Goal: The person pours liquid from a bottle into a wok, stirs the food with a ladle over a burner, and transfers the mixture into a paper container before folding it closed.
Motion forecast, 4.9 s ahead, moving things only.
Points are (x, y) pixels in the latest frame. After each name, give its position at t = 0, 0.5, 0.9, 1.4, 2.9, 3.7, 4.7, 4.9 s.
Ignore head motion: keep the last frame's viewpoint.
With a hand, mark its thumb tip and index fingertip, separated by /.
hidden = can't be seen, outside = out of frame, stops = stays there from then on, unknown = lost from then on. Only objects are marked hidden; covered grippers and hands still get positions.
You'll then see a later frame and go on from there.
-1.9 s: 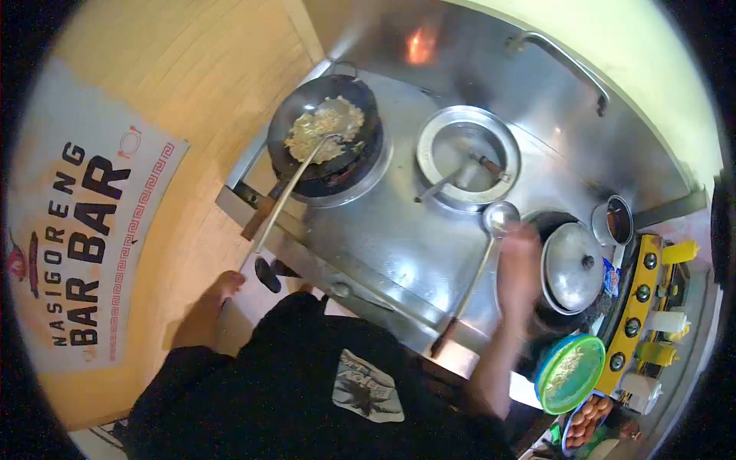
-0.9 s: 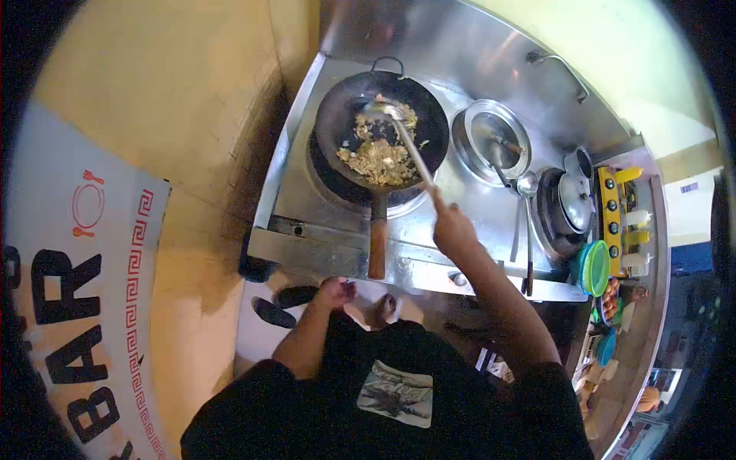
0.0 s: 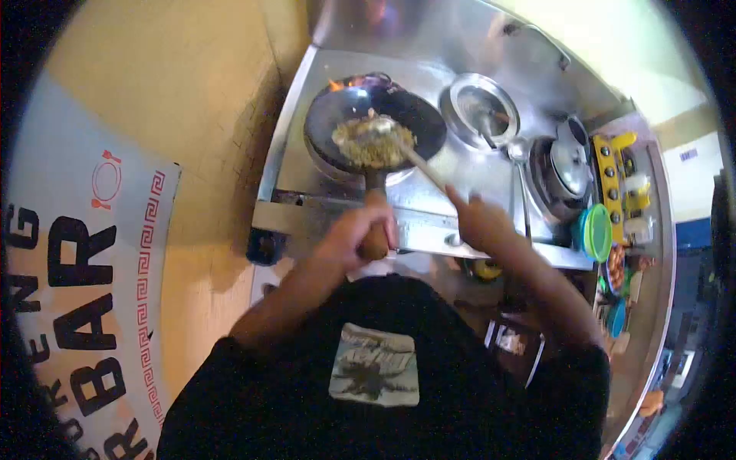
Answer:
black wok with wooden handle: (375, 129) (367, 114) (366, 120) (366, 113) (367, 113) (367, 125) (367, 110) (366, 112)
long steel ladle: (425, 168) (420, 147) (414, 165) (431, 133) (401, 139) (429, 149) (410, 128) (397, 157)
stir-fried food: (373, 141) (353, 117) (359, 127) (355, 120) (351, 118) (352, 134) (351, 121) (351, 114)
left hand: (389, 213)/(386, 227) (370, 196)/(370, 203) (377, 212)/(374, 222) (372, 204)/(370, 207) (371, 204)/(368, 206) (390, 214)/(387, 226) (369, 208)/(366, 206) (370, 210)/(366, 212)
right hand: (470, 222)/(460, 186) (445, 196)/(438, 166) (451, 211)/(436, 181) (452, 176)/(449, 153) (425, 195)/(420, 167) (474, 193)/(454, 164) (425, 165)/(420, 146) (417, 192)/(412, 166)

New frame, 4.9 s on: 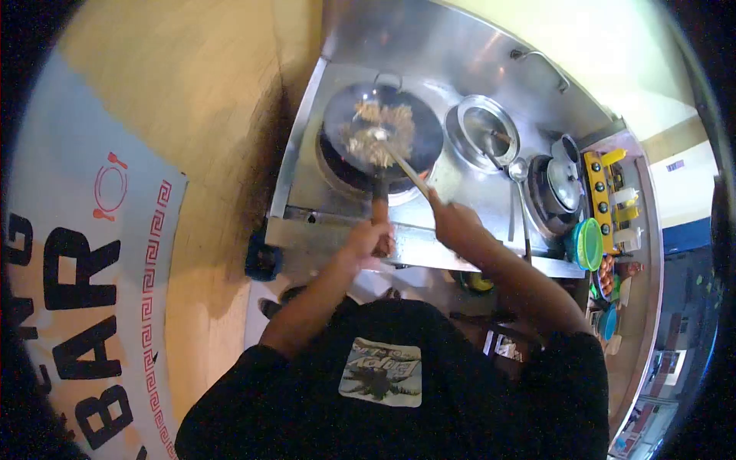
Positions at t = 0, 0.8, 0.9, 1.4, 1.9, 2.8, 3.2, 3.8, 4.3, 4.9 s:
black wok with wooden handle: (383, 129) (388, 136) (388, 131) (385, 127) (385, 127) (388, 137) (398, 165) (393, 149) (386, 130) (391, 142)
long steel ladle: (413, 175) (462, 191) (456, 191) (424, 157) (448, 119) (444, 192) (460, 213) (458, 187) (444, 169) (459, 170)
stir-fried food: (378, 131) (385, 143) (384, 137) (383, 128) (397, 133) (400, 144) (403, 183) (396, 161) (379, 133) (404, 152)
left hand: (397, 226)/(392, 228) (406, 220)/(403, 228) (401, 219)/(399, 223) (400, 284)/(396, 284) (408, 265)/(402, 255) (407, 230)/(405, 240) (407, 275)/(404, 281) (396, 231)/(395, 236) (383, 230)/(383, 227) (411, 236)/(408, 241)
right hand: (443, 210)/(436, 184) (498, 228)/(485, 198) (499, 236)/(489, 207) (463, 196)/(451, 171) (482, 154)/(471, 134) (472, 229)/(465, 202) (505, 264)/(492, 231) (501, 223)/(486, 196) (469, 209)/(467, 186) (511, 204)/(490, 181)

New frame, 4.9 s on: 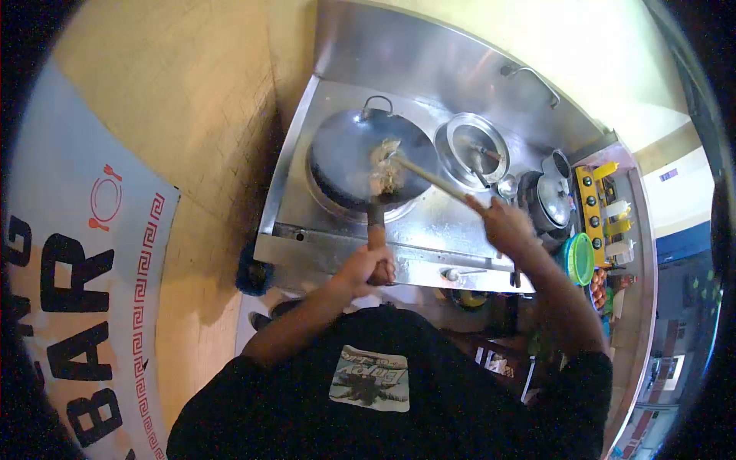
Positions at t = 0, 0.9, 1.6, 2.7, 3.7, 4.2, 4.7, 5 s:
black wok with wooden handle: (374, 156) (369, 144) (365, 141) (374, 156) (371, 152) (368, 143) (366, 149) (370, 154)
long steel ladle: (440, 184) (408, 186) (404, 154) (463, 199) (455, 188) (397, 182) (396, 189) (436, 202)
stir-fried food: (385, 167) (371, 160) (362, 165) (373, 167) (369, 155) (360, 158) (369, 148) (370, 145)
left hand: (391, 250)/(387, 255) (370, 242)/(368, 243) (341, 278)/(350, 284) (386, 243)/(383, 251) (387, 239)/(384, 244) (376, 247)/(372, 243) (374, 241)/(370, 245) (386, 236)/(383, 239)
right hand: (493, 218)/(471, 195) (423, 212)/(420, 203) (432, 202)/(429, 180) (510, 225)/(488, 201) (492, 209)/(475, 188) (409, 200)/(407, 193) (430, 221)/(425, 196) (456, 227)/(451, 213)

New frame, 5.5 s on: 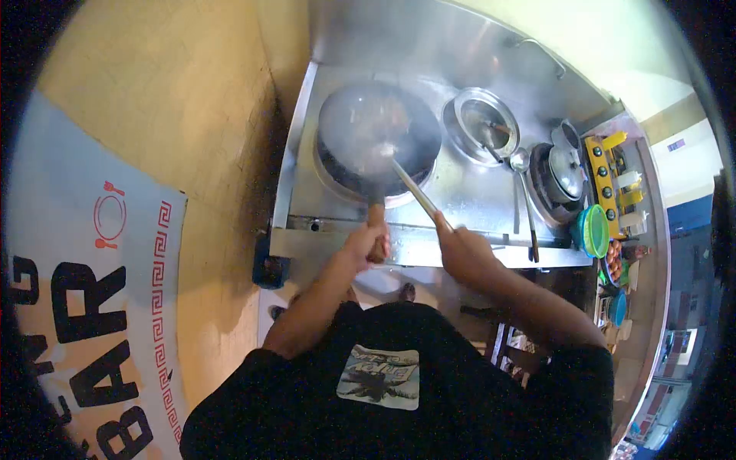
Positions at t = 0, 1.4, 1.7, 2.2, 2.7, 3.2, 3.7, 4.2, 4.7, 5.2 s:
black wok with wooden handle: (379, 131) (382, 138) (381, 133) (378, 126) (378, 126) (422, 145) (568, 238) (597, 298) (620, 324) (615, 324)
long steel ladle: (419, 194) (437, 171) (471, 160) (424, 169) (411, 133) (488, 160) (598, 302) (581, 374) (598, 376) (597, 378)
stir-fried food: (381, 124) (384, 145) (383, 139) (373, 138) (373, 138) (419, 155) (556, 251) (581, 298) (611, 314) (607, 333)
left hand: (389, 227)/(387, 231) (403, 230)/(401, 232) (400, 227)/(397, 226) (388, 227)/(386, 223) (384, 223)/(384, 223) (412, 264)/(405, 267) (498, 350)/(498, 340) (514, 345)/(518, 335) (561, 356)/(564, 346) (565, 368)/(568, 358)
right hand: (449, 236)/(444, 206) (487, 210)/(468, 185) (511, 180)/(491, 160) (434, 185)/(433, 179) (441, 168)/(437, 154) (514, 220)/(512, 191) (587, 355)/(597, 334) (549, 416)/(567, 406) (571, 414)/(584, 404) (576, 412)/(587, 402)

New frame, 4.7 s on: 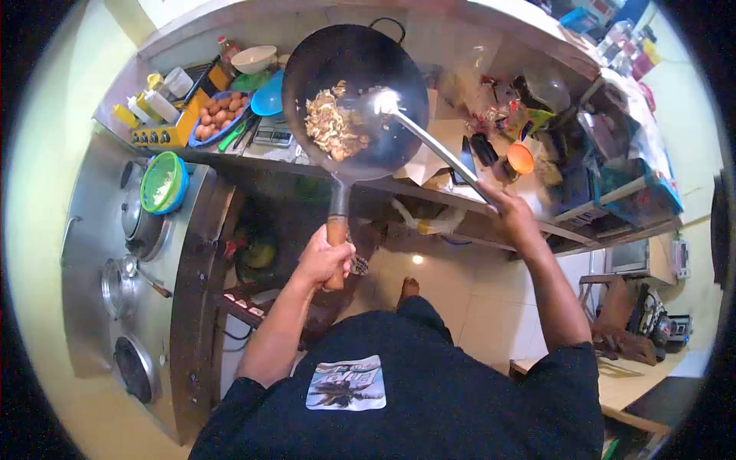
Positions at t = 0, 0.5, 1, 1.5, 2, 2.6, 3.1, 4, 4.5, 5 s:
black wok with wooden handle: (355, 102) (387, 92) (381, 93) (385, 92) (385, 92) (392, 89) (396, 89) (393, 91) (387, 80) (391, 80)
long steel ladle: (438, 148) (454, 136) (477, 149) (449, 124) (467, 124) (462, 130) (482, 145) (475, 151) (461, 144) (456, 133)
stir-fried food: (333, 122) (361, 127) (369, 136) (381, 142) (389, 143) (394, 145) (408, 155) stops
left hand: (354, 244)/(345, 232) (397, 217)/(384, 207) (392, 213)/(381, 202) (396, 211)/(382, 201) (396, 214)/(385, 203) (401, 207)/(391, 198) (397, 200)/(386, 194) (387, 209)/(377, 198) (387, 203)/(377, 194) (389, 197)/(379, 187)
right hand: (489, 206)/(482, 180) (501, 177)/(490, 156) (525, 188)/(516, 171) (495, 162)/(485, 142) (507, 167)/(501, 148) (509, 177)/(503, 156) (524, 180)/(517, 163) (515, 192)/(509, 172) (509, 191)/(503, 170) (508, 178)/(503, 158)

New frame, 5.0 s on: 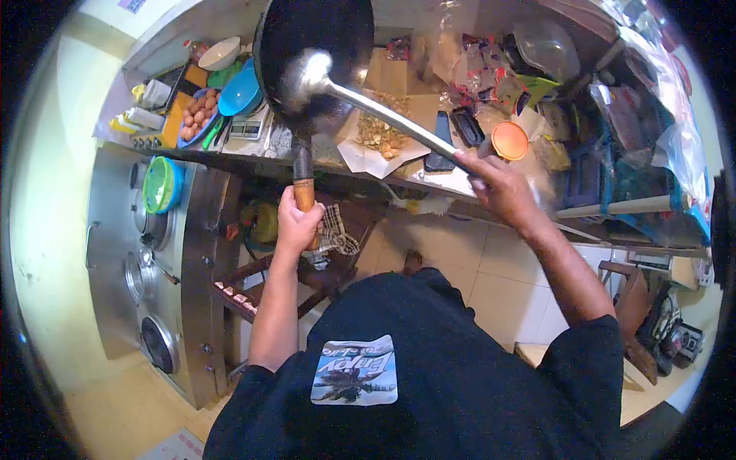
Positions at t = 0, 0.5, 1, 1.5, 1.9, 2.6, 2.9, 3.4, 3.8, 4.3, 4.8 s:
black wok with wooden handle: (314, 58) (304, 63) (300, 44) (299, 43) (304, 58) (246, 71) (137, 185) (102, 357) (105, 369) (137, 349) (138, 345)
long steel ladle: (394, 118) (419, 132) (435, 116) (406, 58) (414, 92) (437, 118) (312, 171) (140, 351) (122, 380) (141, 356) (141, 353)
left hand: (320, 201)/(310, 190) (320, 203)/(309, 194) (317, 205)/(305, 197) (314, 209)/(303, 198) (312, 211)/(300, 200) (302, 214)/(290, 203) (250, 262)/(247, 247) (195, 356)/(193, 344) (164, 373)/(164, 372) (158, 363)/(160, 364) (158, 361)/(158, 361)
right hand: (481, 179)/(469, 152) (493, 185)/(478, 161) (493, 178)/(479, 154) (467, 141)/(459, 112) (481, 174)/(475, 143) (505, 178)/(492, 153) (413, 224)/(405, 199) (182, 314)/(185, 313) (173, 321)/(183, 312) (284, 315)/(298, 312) (322, 337)/(338, 341)

